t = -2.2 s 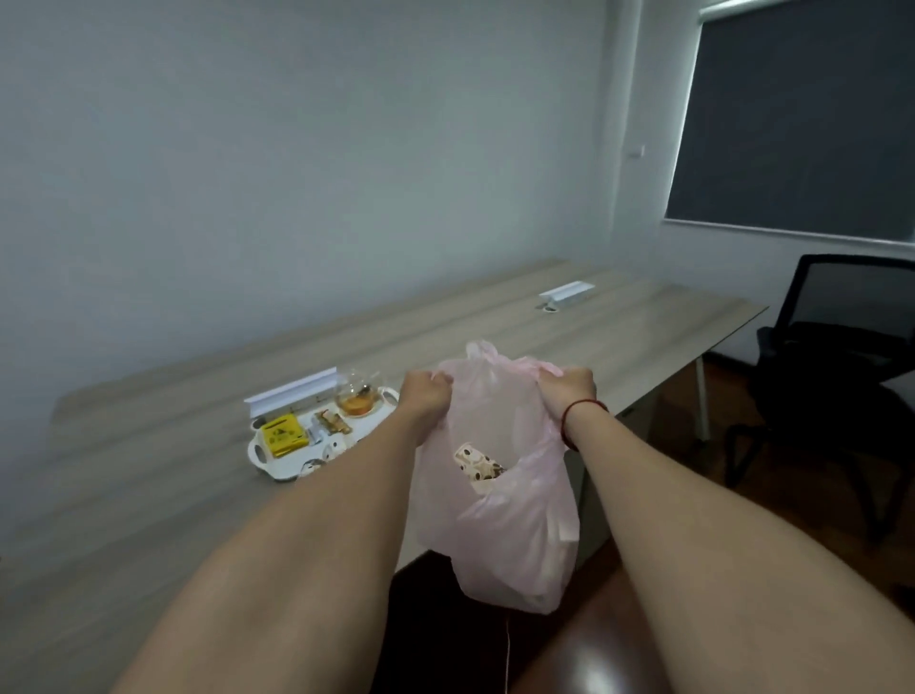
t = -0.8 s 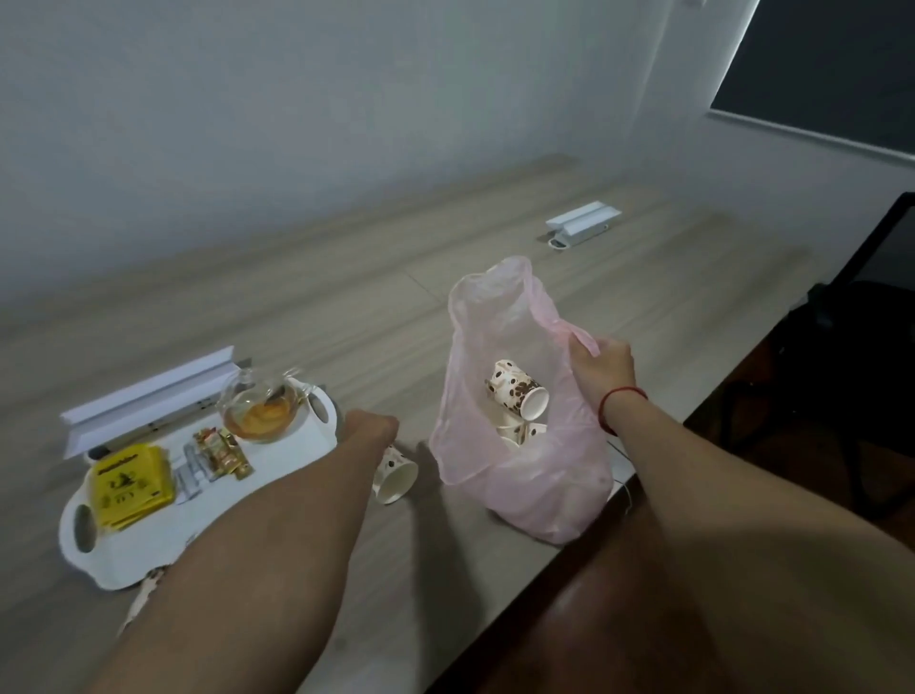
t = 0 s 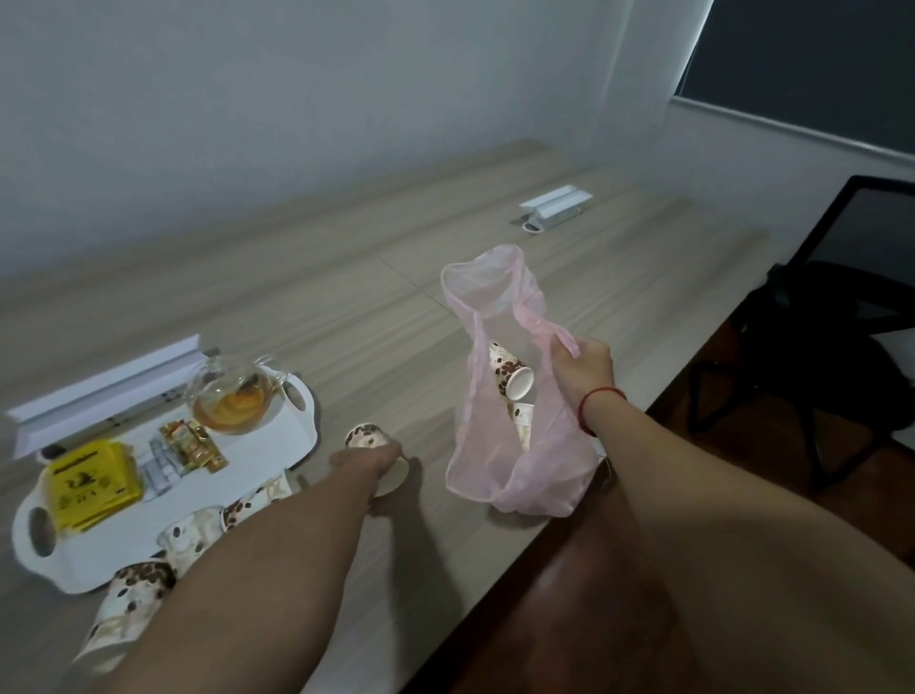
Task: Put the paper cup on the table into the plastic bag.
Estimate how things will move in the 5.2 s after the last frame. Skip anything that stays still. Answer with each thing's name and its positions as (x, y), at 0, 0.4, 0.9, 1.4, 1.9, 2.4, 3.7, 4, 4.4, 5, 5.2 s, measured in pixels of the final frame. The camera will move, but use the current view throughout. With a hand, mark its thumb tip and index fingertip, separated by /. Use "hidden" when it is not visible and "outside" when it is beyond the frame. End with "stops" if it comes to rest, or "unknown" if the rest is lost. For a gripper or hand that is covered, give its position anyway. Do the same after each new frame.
pink plastic bag: (515, 393) (513, 398) (521, 422) (443, 452) (405, 438) (424, 458) (429, 473) (384, 488) (391, 500) (401, 498) (412, 509)
patterned paper cup: (376, 455) (377, 304) (497, 408) hidden hidden hidden hidden hidden hidden hidden hidden
patterned paper cup: (260, 499) (260, 499) (260, 499) (260, 499) (287, 512) hidden (446, 420) hidden hidden hidden hidden
patterned paper cup: (190, 537) (190, 537) (190, 537) (190, 537) (190, 537) (190, 537) (190, 537) (190, 537) (183, 598) (174, 431) (299, 369)
left hand: (406, 449)/(355, 464) (388, 291)/(335, 303) (525, 382)/(457, 327) (281, 437)/(283, 449) (281, 500)/(301, 466) (287, 515)/(279, 495) (341, 406)/(349, 395) (203, 442)/(195, 444) (182, 558)/(133, 525) (180, 437)/(174, 448) (271, 376)/(272, 390)
right hand: (560, 340)/(560, 361) (585, 315)/(574, 329) (592, 325)/(584, 334) (504, 353)/(502, 356) (492, 391)/(497, 393) (499, 412)/(492, 430) (487, 395)/(493, 394) (389, 394)/(401, 394) (392, 418)/(397, 422) (421, 406)/(422, 405) (425, 407)/(425, 404)

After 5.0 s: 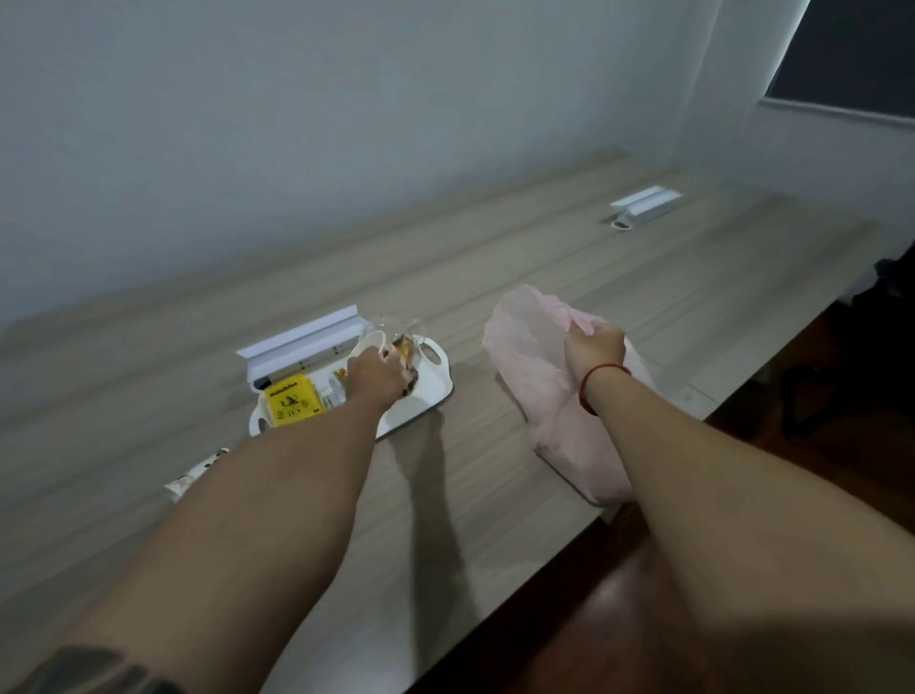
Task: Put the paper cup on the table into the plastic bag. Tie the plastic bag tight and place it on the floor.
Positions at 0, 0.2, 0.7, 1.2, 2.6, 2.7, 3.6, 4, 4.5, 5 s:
pink plastic bag: (558, 398) (571, 401) (609, 414) (559, 416) (550, 415) (554, 414) (626, 412) (620, 409) (614, 380) (573, 343)
patterned paper cup: (377, 352) (474, 304) (587, 359) hidden hidden hidden hidden hidden hidden hidden
patterned paper cup: (197, 475) (197, 475) (197, 475) (197, 475) (362, 374) (415, 356) (639, 369) (624, 371) hidden hidden
left hand: (392, 350)/(380, 363) (468, 300)/(461, 316) (581, 350)/(586, 352) (411, 398)/(400, 397) (384, 357)/(339, 357) (430, 337)/(391, 324) (574, 340)/(558, 351) (513, 397)/(505, 394) (504, 272)/(510, 284) (536, 257)/(537, 264)
right hand: (579, 324)/(573, 330) (586, 320)/(580, 325) (641, 334)/(635, 340) (566, 344)/(559, 352) (572, 340)/(566, 343) (583, 338)/(578, 339) (692, 321)/(694, 336) (733, 322)/(723, 339) (744, 277)/(732, 284) (657, 255)/(657, 254)

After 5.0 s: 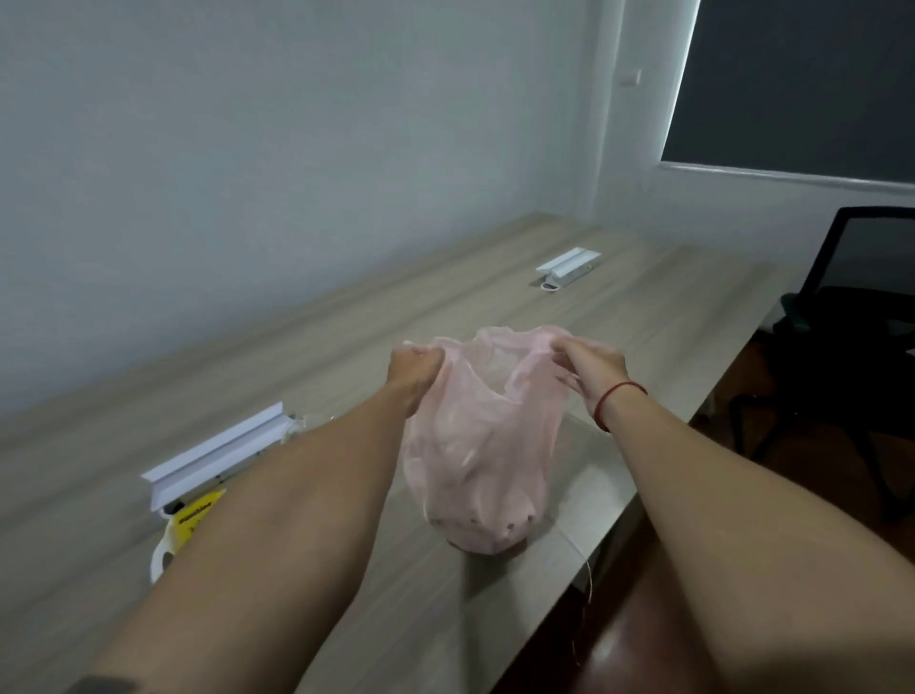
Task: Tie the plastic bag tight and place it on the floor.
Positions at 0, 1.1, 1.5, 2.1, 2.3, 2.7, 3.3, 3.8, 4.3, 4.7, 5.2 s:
pink plastic bag: (483, 441) (509, 455) (502, 475) (488, 486) (488, 492) (476, 495) (476, 490) (488, 490) (489, 497) (487, 500) (486, 507)
left hand: (438, 356)/(443, 360) (473, 370)/(428, 376) (440, 382)/(447, 403) (405, 415)/(404, 424) (411, 413)/(405, 421) (416, 400)/(400, 421) (377, 419)/(385, 446) (413, 418)/(408, 428) (446, 442)/(450, 448) (419, 427)/(440, 429) (455, 434)/(464, 431)
right hand: (548, 348)/(551, 345) (591, 378)/(577, 408) (510, 388)/(547, 421) (584, 430)/(564, 408) (504, 400)/(522, 417) (551, 413)/(521, 427) (557, 409)/(536, 417) (486, 403)/(509, 420) (530, 409)/(499, 424) (494, 410)/(484, 428) (474, 420)/(470, 438)

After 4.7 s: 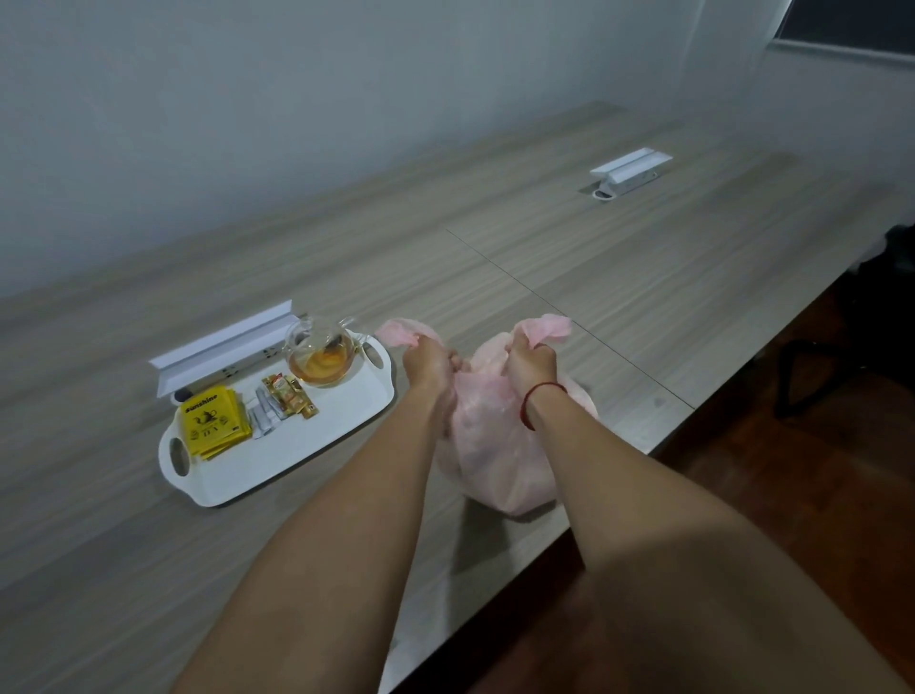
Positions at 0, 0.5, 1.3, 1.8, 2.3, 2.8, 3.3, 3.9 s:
pink plastic bag: (497, 429) (495, 437) (488, 447) (492, 449) (482, 455) (478, 453) (484, 452) (474, 452)
left hand: (428, 342)/(451, 346) (469, 354)/(479, 352) (479, 354)/(485, 370) (465, 345)/(482, 357) (469, 336)/(487, 362) (432, 340)/(447, 354) (462, 363)/(491, 377) (446, 367)/(449, 366)
right hand: (517, 330)/(503, 350) (492, 340)/(486, 359) (494, 330)/(473, 366) (509, 333)/(490, 364) (513, 327)/(479, 363) (507, 330)/(487, 377) (507, 328)/(492, 364) (484, 322)/(462, 354)

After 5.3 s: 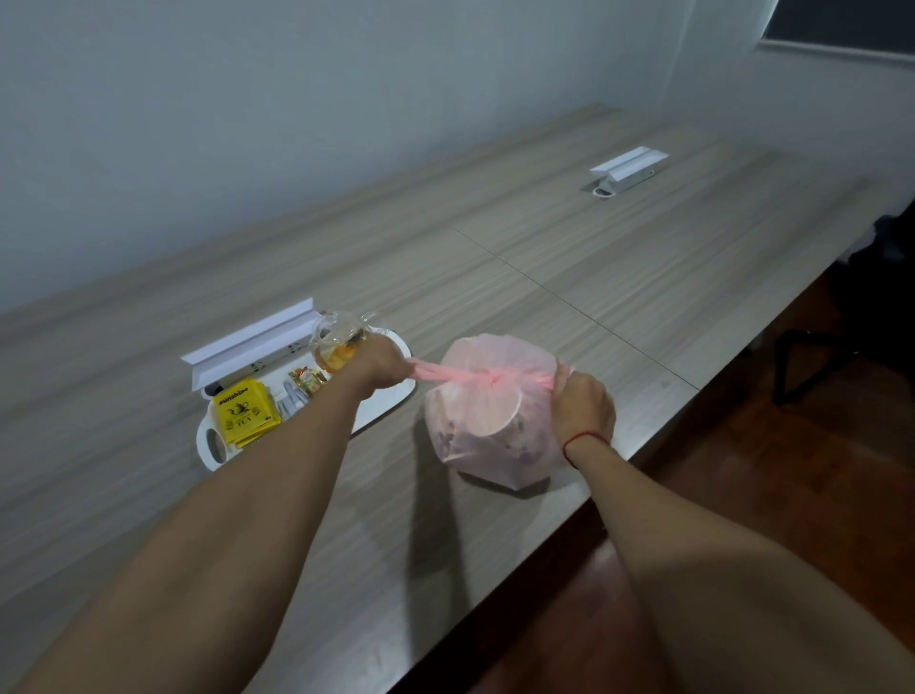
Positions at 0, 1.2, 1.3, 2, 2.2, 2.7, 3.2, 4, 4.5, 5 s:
pink plastic bag: (497, 411) (481, 413) (483, 411) (474, 411) (477, 412) (480, 410) (481, 411) (470, 408) stops
left hand: (409, 365)/(404, 376) (445, 343)/(448, 355) (442, 355)/(454, 363) (479, 365)/(481, 362) (482, 368)/(462, 357) (472, 359)/(468, 362) (470, 349)/(478, 356) (464, 373)/(465, 377) (468, 366)/(465, 369) (447, 354)/(452, 374)
right hand: (563, 354)/(561, 387) (518, 341)/(474, 362) (515, 344)/(473, 362) (477, 356)/(476, 365) (497, 338)/(469, 363) (478, 339)/(459, 365) (487, 345)/(474, 361) (473, 341)/(451, 354) (471, 338)/(446, 344) (464, 326)/(457, 355)

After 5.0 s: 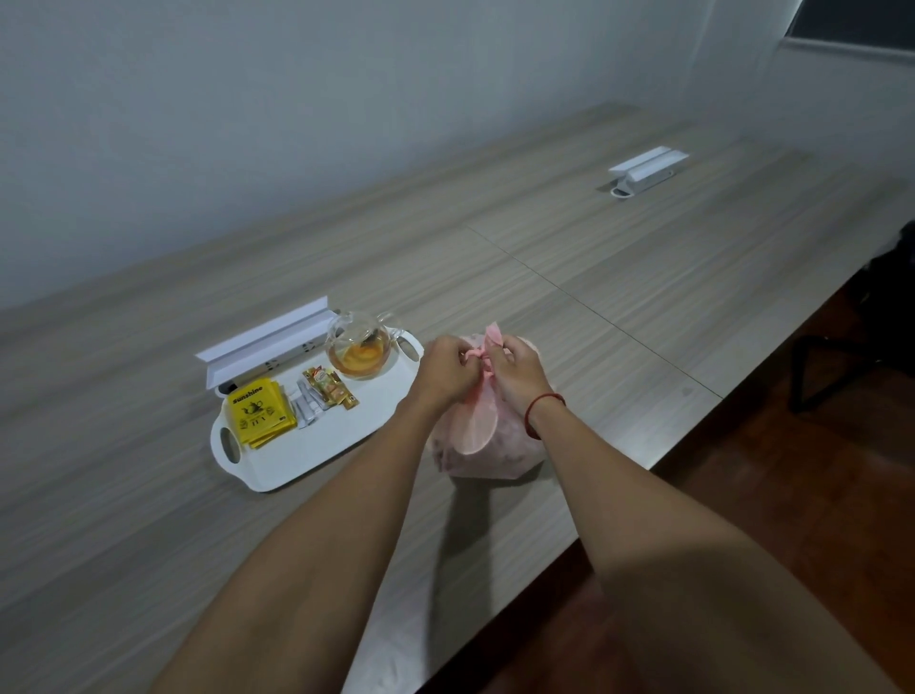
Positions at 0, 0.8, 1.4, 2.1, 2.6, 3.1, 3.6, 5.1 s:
pink plastic bag: (486, 415) (480, 418) (493, 407) (509, 425) (500, 422) (381, 348) outside hidden
left hand: (469, 359)/(474, 379) (459, 375)/(460, 373) (444, 375)/(452, 378) (475, 425)/(474, 440) (464, 369)/(462, 376) (314, 296)/(316, 320) outside unknown
right hand: (487, 330)/(480, 360) (493, 362)/(489, 376) (538, 366)/(533, 390) (507, 433)/(507, 426) (533, 382)/(527, 382) (425, 292)/(421, 289) outside unknown

